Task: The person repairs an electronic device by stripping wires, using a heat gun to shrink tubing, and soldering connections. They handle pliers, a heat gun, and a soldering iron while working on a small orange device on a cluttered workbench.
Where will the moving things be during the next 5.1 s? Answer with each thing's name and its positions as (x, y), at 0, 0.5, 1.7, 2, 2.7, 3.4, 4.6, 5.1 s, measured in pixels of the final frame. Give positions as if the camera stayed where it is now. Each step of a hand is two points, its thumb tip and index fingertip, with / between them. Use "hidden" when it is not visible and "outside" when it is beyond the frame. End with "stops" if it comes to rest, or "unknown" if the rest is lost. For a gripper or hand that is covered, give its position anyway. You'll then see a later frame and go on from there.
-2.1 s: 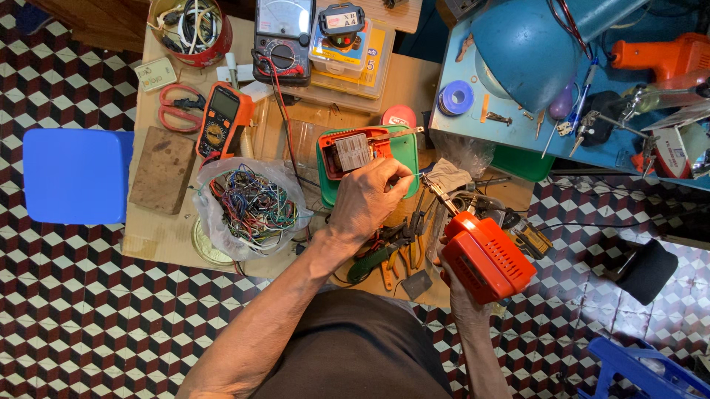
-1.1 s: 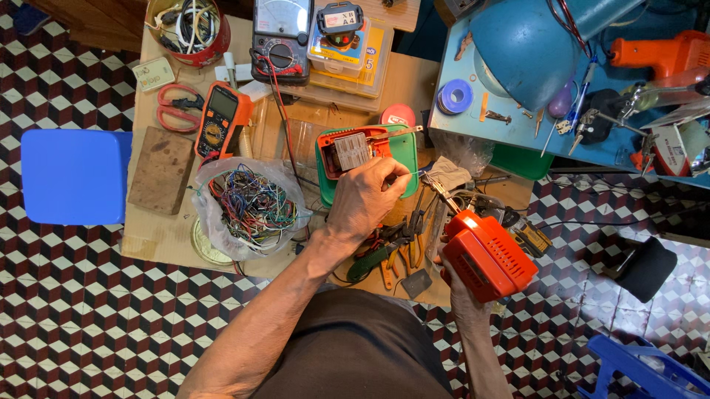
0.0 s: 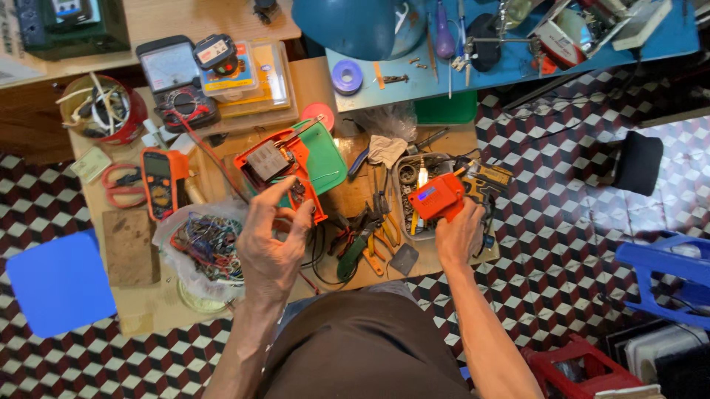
orange soldering gun: (438, 197) (430, 189) (421, 177) stops
left hand: (310, 206)/(291, 180) (327, 263)/(327, 262) (224, 237)/(238, 254) (252, 251)/(265, 267) (355, 303)/(369, 281) (322, 315)/(329, 309) outside outside
right hand: (448, 221)/(467, 201) (430, 208)/(452, 195) (359, 284)/(357, 282) (356, 259)/(352, 266) (399, 280)/(423, 246) (374, 285)/(382, 264) (366, 220)/(359, 228) (347, 203)/(333, 206)

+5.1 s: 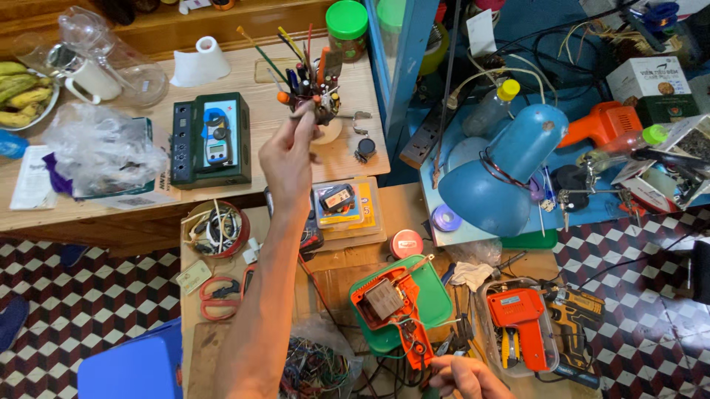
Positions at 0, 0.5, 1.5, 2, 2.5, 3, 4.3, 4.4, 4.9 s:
long black heat-shrink tube: (307, 111) (435, 342) (466, 374) (465, 382) (465, 388) outside outside outside (456, 394)
left hand: (308, 123)/(310, 110) (381, 343)/(391, 330) (412, 381)/(414, 379) (412, 382)/(409, 371) (405, 391)/(403, 379) outside outside outside (448, 398)/(448, 391)
right hand: (461, 366)/(441, 364) (484, 343)/(472, 325) (519, 356)/(513, 369) (520, 374)/(507, 386) (527, 396)/(524, 385) outside (434, 382)/(450, 375) (448, 387)/(450, 378) outside

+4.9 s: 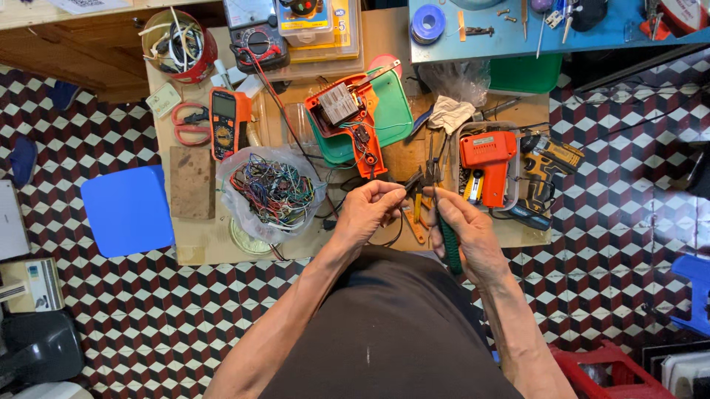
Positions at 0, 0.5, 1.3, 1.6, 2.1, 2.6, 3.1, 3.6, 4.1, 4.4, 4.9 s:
long black heat-shrink tube: (408, 191) (411, 192) (418, 191) (422, 190) stops
green utility knife: (448, 239) (438, 247) (424, 204) (428, 198) (428, 195) (427, 191) (443, 212) (451, 246) (449, 247) stops
left hand: (399, 191)/(402, 190) (405, 194)/(408, 194) (411, 193)/(412, 190) (416, 192)/(418, 186) (415, 191)/(419, 188) (420, 192)/(424, 190) (420, 200)/(419, 192) (415, 196)/(423, 192) (415, 195)/(417, 194) stops
right hand: (446, 203)/(427, 193) (422, 211)/(412, 188) (421, 214)/(419, 187) (427, 209)/(428, 186) (426, 206)/(426, 181) (426, 212)/(423, 187) (431, 210)/(435, 184) (450, 203)/(428, 191) (445, 207)/(430, 188) (437, 213)/(426, 188) (441, 213)/(429, 190)

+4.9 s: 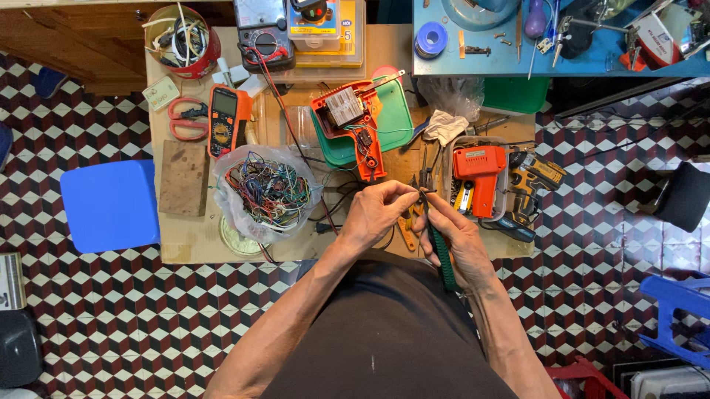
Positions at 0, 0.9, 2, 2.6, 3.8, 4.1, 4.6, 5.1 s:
long black heat-shrink tube: (423, 193) (416, 187) (382, 171) (405, 180) (422, 180) (423, 180) (417, 184) (454, 215)
green utility knife: (442, 252) (438, 245) (441, 245) (452, 219) (439, 242) (439, 242) (438, 238) (462, 225)
left hand: (414, 195)/(415, 193) (406, 191)/(405, 189) (345, 144)/(344, 137) (374, 174)/(368, 146) (417, 184)/(416, 180) (417, 185)/(415, 181) (413, 185)/(412, 180) (441, 217)/(445, 203)
right hand: (438, 214)/(426, 192) (433, 206)/(418, 186) (464, 192)/(424, 193) (449, 175)/(440, 178) (432, 204)/(424, 179) (432, 204)/(423, 179) (426, 205)/(421, 182) (466, 180)/(467, 166)

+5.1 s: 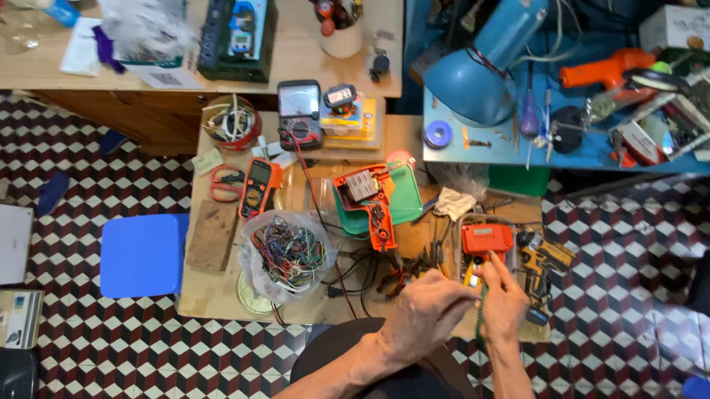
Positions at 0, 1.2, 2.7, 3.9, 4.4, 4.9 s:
long black heat-shrink tube: (472, 295) outside hidden hidden hidden hidden
green utility knife: (481, 305) (381, 162) (430, 292) hidden (424, 288) (424, 288)
short black heat-shrink piece: hidden hidden hidden (400, 268) (436, 238) (422, 217)
thin green wire: (406, 209) (406, 209) (406, 209) (406, 209) (415, 207) (417, 220)
left hand: (459, 295)/(463, 283) outside (388, 210)/(393, 205) (400, 280)/(405, 280) (400, 212)/(395, 211) (400, 228)/(399, 221)
right hand: (486, 261)/(488, 248) (384, 149)/(385, 133) (430, 265)/(433, 253) (412, 270)/(409, 263) (447, 241)/(444, 237) (434, 222)/(430, 211)

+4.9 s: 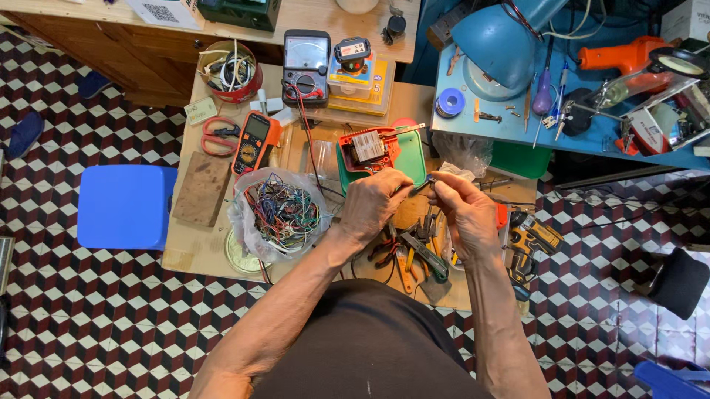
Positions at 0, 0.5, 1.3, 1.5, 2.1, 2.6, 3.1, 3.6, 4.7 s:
short black heat-shrink piece: (429, 181) (426, 182) (422, 185) (420, 187) (415, 180) (413, 172) (407, 172) (402, 167) hidden
thin green wire: (419, 186) (418, 184) (415, 186) (414, 190) (410, 182) (404, 177) (403, 177) (398, 170) (373, 184)
left hand: (410, 189)/(409, 182) (411, 187)/(412, 177) (409, 187)/(411, 177) (408, 189)/(410, 179) (408, 187)/(414, 161) (403, 181)/(408, 165) (402, 178)/(406, 158) (397, 174)/(401, 153) (362, 197)/(366, 196)
right hand: (443, 186)/(438, 175) (442, 181)/(434, 181) (436, 179)/(428, 182) (435, 176)/(427, 185) (419, 173)/(416, 181) (413, 178)/(411, 179) (414, 175)/(411, 172) (415, 166)/(415, 165) (384, 224)/(386, 219)

